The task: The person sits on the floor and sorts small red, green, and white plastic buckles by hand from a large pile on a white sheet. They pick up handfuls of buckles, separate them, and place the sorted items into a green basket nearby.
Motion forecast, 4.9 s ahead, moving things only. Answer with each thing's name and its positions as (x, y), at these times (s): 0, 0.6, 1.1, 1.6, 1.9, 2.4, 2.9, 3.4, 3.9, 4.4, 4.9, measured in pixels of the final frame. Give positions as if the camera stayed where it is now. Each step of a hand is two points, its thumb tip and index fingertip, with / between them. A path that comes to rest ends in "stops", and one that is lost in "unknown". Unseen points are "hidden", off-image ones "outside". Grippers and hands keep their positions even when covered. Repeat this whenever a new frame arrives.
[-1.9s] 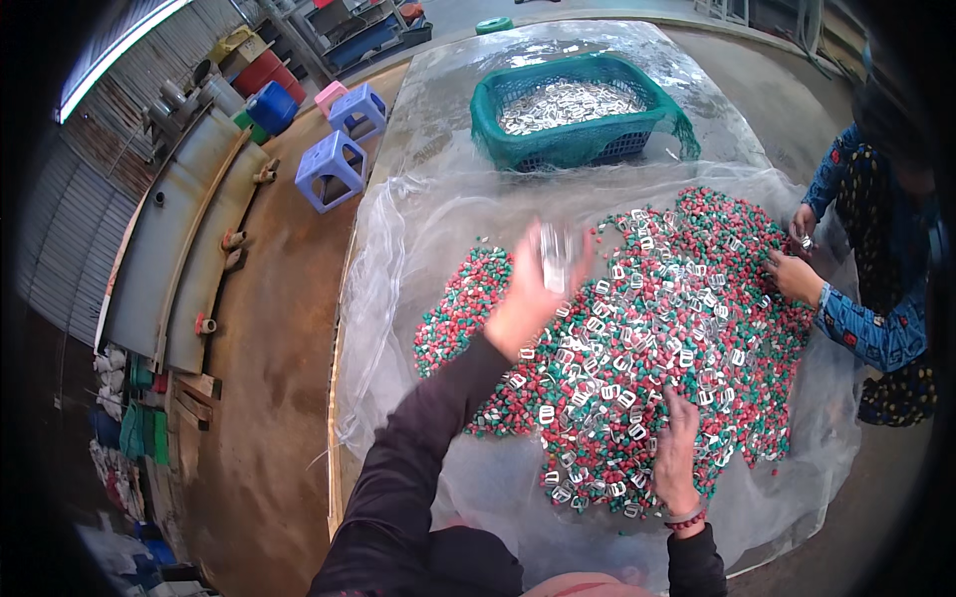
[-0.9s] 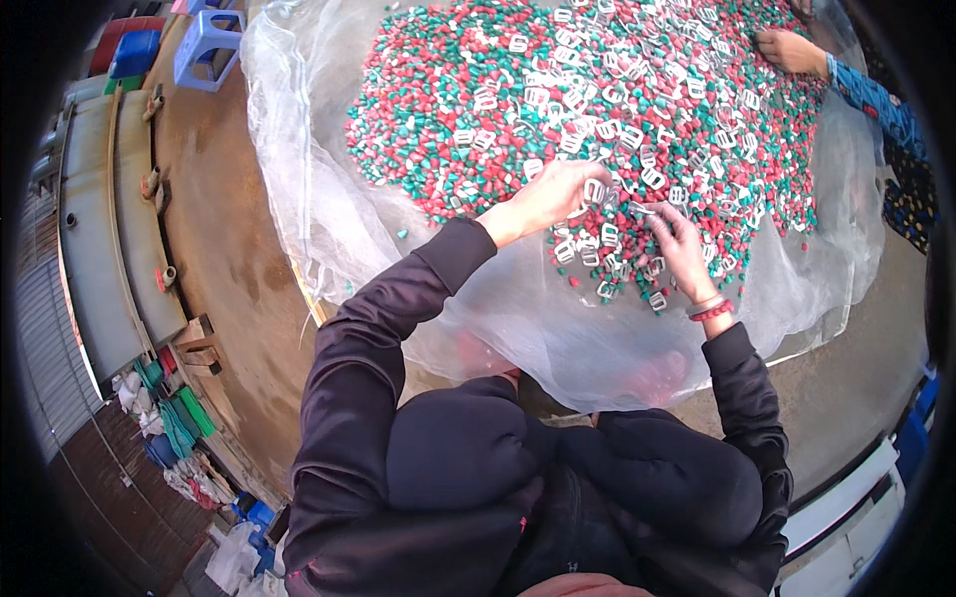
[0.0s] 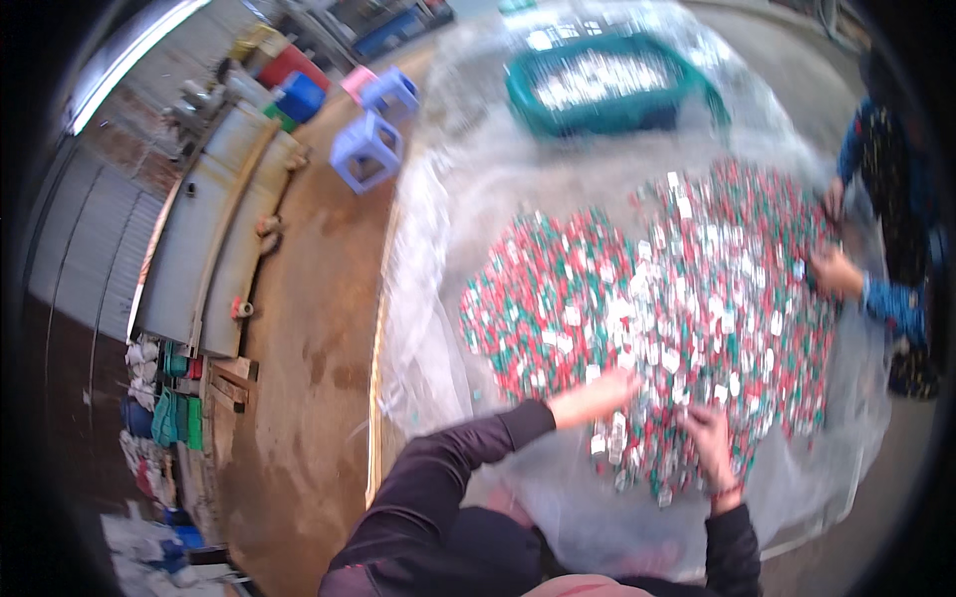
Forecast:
bunch of silver-white buckles: (624, 366) (629, 390) (621, 395) (615, 398) (602, 391) (611, 368) (591, 369) (609, 376) (594, 373) (609, 372) (626, 404)
bunch of silver-white buckles: hidden (650, 408) (684, 410) (688, 425) (627, 393) (626, 399) (686, 426) (630, 363) (676, 399) (703, 408) (658, 420)
left hand: (615, 405)/(634, 383) (636, 397)/(638, 400) (622, 388)/(621, 379) (599, 417)/(607, 406) (611, 402)/(610, 389) (628, 369)/(625, 375) (600, 348)/(597, 363) (614, 383)/(606, 365) (616, 361)/(621, 366) (619, 384)/(616, 372) (629, 413)/(628, 397)
right hand: (679, 421)/(679, 411) (647, 418)/(649, 396) (688, 407)/(683, 412) (687, 414)/(676, 409) (629, 410)/(634, 392) (623, 428)/(630, 406) (684, 402)/(675, 417) (634, 383)/(633, 352) (669, 387)/(665, 390) (707, 377)/(698, 388) (654, 424)/(658, 418)

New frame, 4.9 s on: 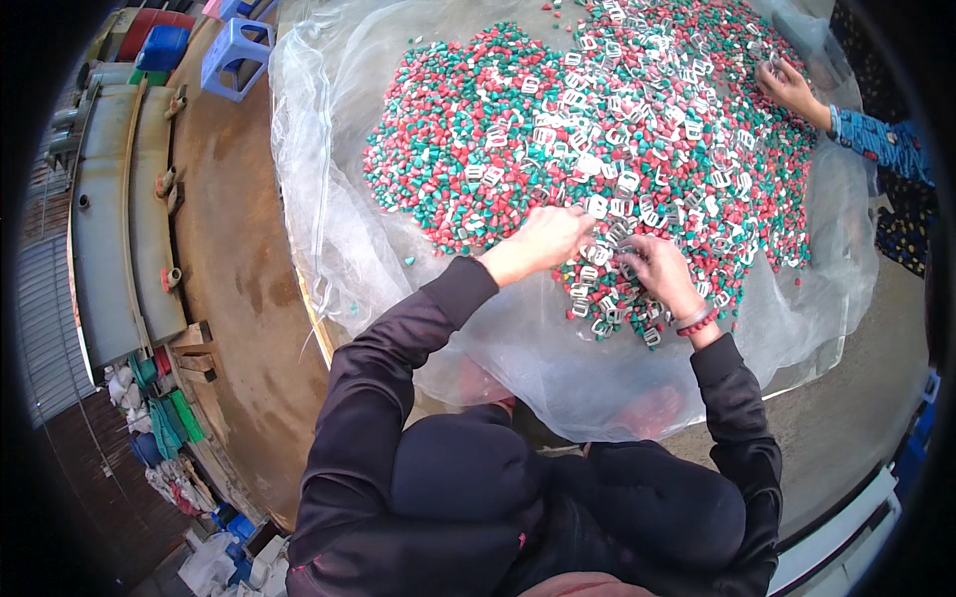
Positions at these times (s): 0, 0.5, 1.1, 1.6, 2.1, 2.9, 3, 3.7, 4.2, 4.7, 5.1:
bunch of silver-white buckles: (586, 236) (596, 202) (573, 212) (612, 222) (538, 210) (483, 188) (516, 206) (584, 222) (585, 230) (597, 250) (582, 240)
bunch of silver-white buckles: (627, 251) (679, 240) (680, 249) (647, 262) (682, 246) (640, 264) (636, 260) (644, 263) (636, 268) (635, 273) (631, 275)
left hand: (592, 245)/(586, 227) (609, 212)/(606, 200) (595, 196)/(602, 205) (632, 221)/(631, 213) (556, 215)/(560, 225) (490, 161)/(496, 164) (524, 180)/(537, 177) (609, 228)/(606, 220) (613, 245)/(615, 236) (606, 262)/(616, 243) (610, 244)/(608, 241)
right hand: (624, 256)/(627, 248) (655, 242)/(658, 236) (678, 225)/(666, 219) (645, 236)/(634, 226) (694, 212)/(680, 224) (637, 254)/(623, 247) (632, 250)/(618, 240) (635, 239)/(622, 221) (629, 245)/(618, 242) (622, 256)/(614, 250) (623, 258)/(617, 248)

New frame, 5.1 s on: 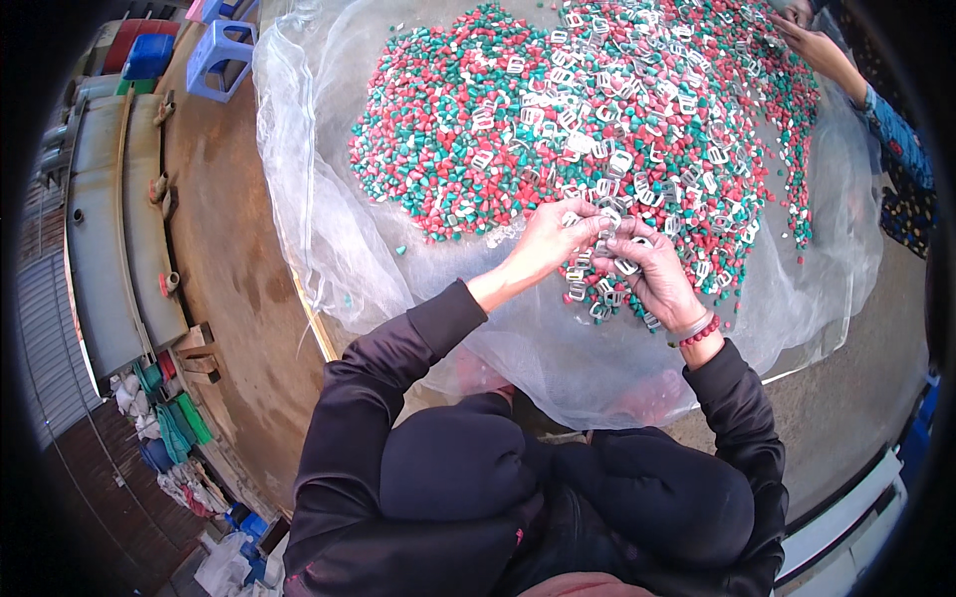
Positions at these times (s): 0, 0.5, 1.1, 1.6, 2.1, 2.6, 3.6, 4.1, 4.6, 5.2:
bunch of silver-white buckles: (575, 221) (552, 215) (572, 205) (558, 267) (505, 235) hidden hidden (581, 176) (575, 208) (549, 155)
bunch of silver-white buckles: (627, 257) (698, 235) (649, 240) (685, 248) (596, 259) (644, 208) (655, 227) (673, 222) (691, 228) hidden
left hand: (605, 224)/(603, 221) (562, 177)/(578, 202) (593, 216)/(587, 206) (563, 281)/(566, 262) (527, 207)/(544, 218) (552, 250)/(545, 238) (574, 225)/(568, 207) (608, 195)/(613, 186) (589, 191)/(603, 185) (530, 120)/(558, 112)
right hand: (618, 239)/(612, 229) (693, 211)/(684, 220) (623, 248)/(627, 243) (670, 247)/(650, 235) (582, 263)/(592, 253) (623, 219)/(616, 213) (649, 214)/(639, 206) (663, 212)/(655, 189) (701, 192)/(669, 205) (630, 232)/(630, 184)

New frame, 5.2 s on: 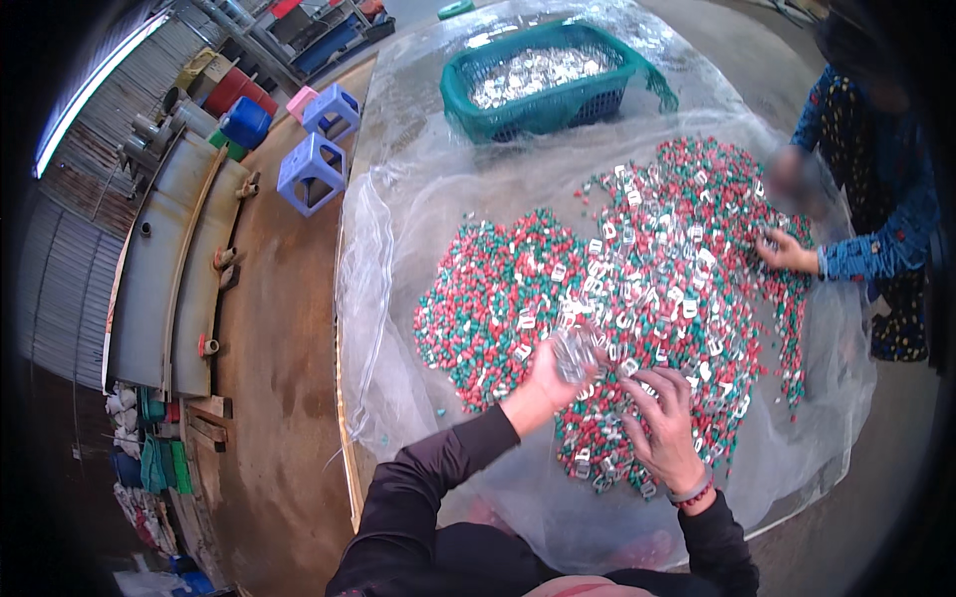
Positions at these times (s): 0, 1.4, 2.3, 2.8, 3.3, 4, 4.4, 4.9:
bunch of silver-white buckles: hidden (514, 337) (487, 377) (507, 374) (526, 371) (549, 383) (547, 379) (542, 380)
bunch of silver-white buckles: hidden hidden (569, 408) (588, 411) (609, 416) (584, 410) (581, 394) (576, 394)
left hand: (563, 325)/(585, 321) (513, 341)/(521, 333) (484, 348)/(505, 370) (525, 409)/(512, 396) (525, 383)/(525, 381) (542, 383)/(566, 354) (552, 383)/(568, 352) (553, 384)/(561, 381)
right hand: (626, 420)/(628, 386) (583, 399)/(582, 384) (568, 404)/(567, 397) (559, 415)/(576, 402) (615, 396)/(612, 393) (586, 396)/(579, 384) (566, 386)/(572, 378) (569, 383)/(570, 371)

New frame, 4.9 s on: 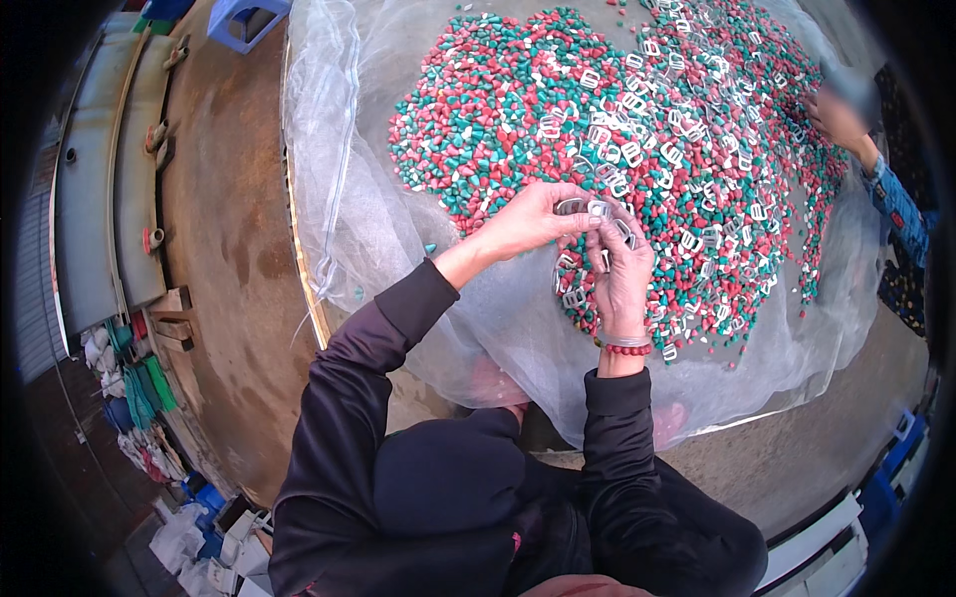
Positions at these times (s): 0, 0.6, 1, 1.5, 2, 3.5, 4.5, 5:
bunch of silver-white buckles: (572, 207) (593, 208) (557, 172) (571, 182) hidden hidden (545, 213) (552, 208)
bunch of silver-white buckles: (615, 231) (637, 223) (725, 272) (616, 216) (669, 266) (663, 262) (586, 262) (674, 248)
left hand: (589, 215)/(595, 212) (603, 208)/(601, 220) (578, 183)/(577, 174) (582, 179)/(576, 189) (590, 209)/(580, 194) (554, 289)/(565, 270) (573, 192)/(586, 197) (579, 233)/(573, 212)
right hand: (610, 217)/(608, 201) (620, 212)/(619, 215) (752, 264)/(735, 248) (608, 206)/(624, 197) (677, 235)/(671, 233) (677, 239)/(666, 236) (580, 268)/(582, 246) (648, 235)/(670, 217)

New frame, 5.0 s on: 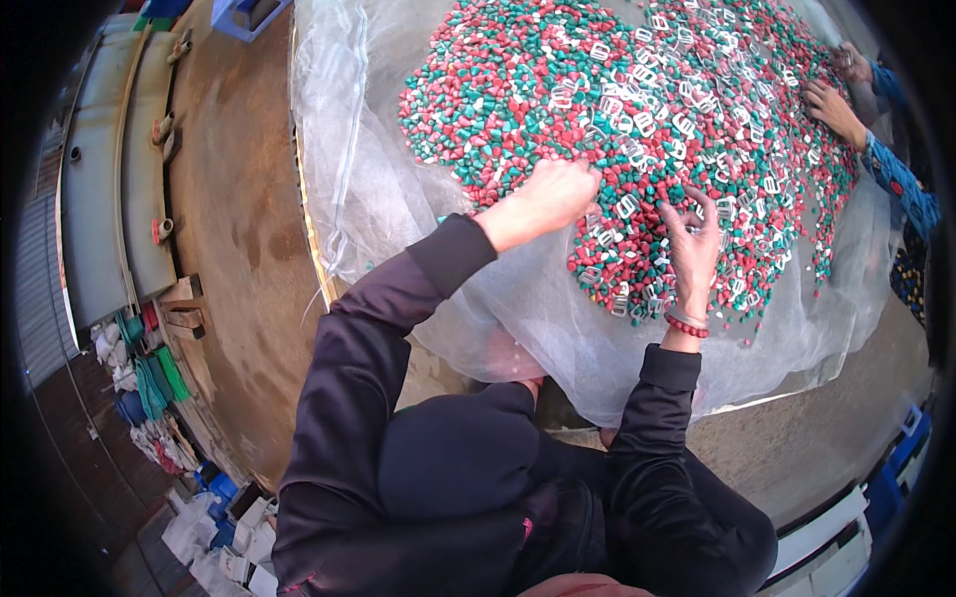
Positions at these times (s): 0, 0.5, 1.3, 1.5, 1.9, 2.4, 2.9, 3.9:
bunch of silver-white buckles: (566, 174) (573, 168) (567, 186) (599, 244) (606, 199) (636, 207) (659, 213) hidden
bunch of silver-white buckles: (689, 219) (673, 233) (602, 234) (687, 237) (780, 212) (784, 353) (676, 325) (706, 276)
left hand: (593, 203)/(587, 182) (599, 142)/(617, 159) (593, 167)/(607, 190) (602, 263)/(602, 256) (630, 215)/(610, 217) (637, 300)/(647, 290) (649, 244)/(661, 220) (637, 304)/(642, 294)
right hand: (663, 205)/(684, 189) (683, 207)/(675, 218) (598, 233)/(607, 234) (692, 209)/(686, 214) (795, 180)/(777, 190) (760, 348)/(760, 367) (675, 333)/(685, 323) (686, 277)/(688, 274)

